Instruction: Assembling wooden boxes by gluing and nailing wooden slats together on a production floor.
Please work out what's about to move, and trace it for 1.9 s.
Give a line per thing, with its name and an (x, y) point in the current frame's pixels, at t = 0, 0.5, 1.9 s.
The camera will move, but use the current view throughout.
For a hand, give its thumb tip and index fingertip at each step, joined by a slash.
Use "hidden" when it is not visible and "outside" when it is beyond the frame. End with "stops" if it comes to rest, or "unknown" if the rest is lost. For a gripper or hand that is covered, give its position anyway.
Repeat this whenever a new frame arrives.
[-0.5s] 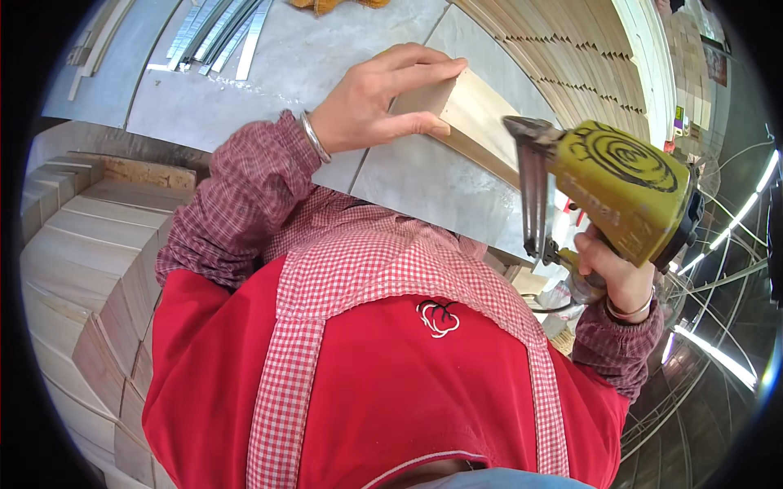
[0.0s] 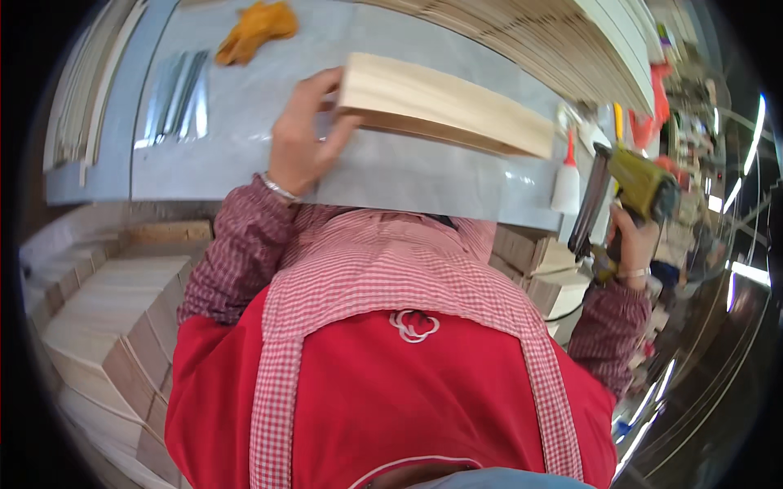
rectangular wooden box frame: (443, 108) (436, 111) (469, 142)
yellow pneumatic nail gun: (628, 196) (603, 194) (616, 211)
left hand: (357, 115)/(346, 69) (341, 60)/(334, 48) (321, 60)/(335, 71)
right hand: (616, 209)/(616, 211) (591, 209)/(601, 210) (571, 167)/(558, 157)

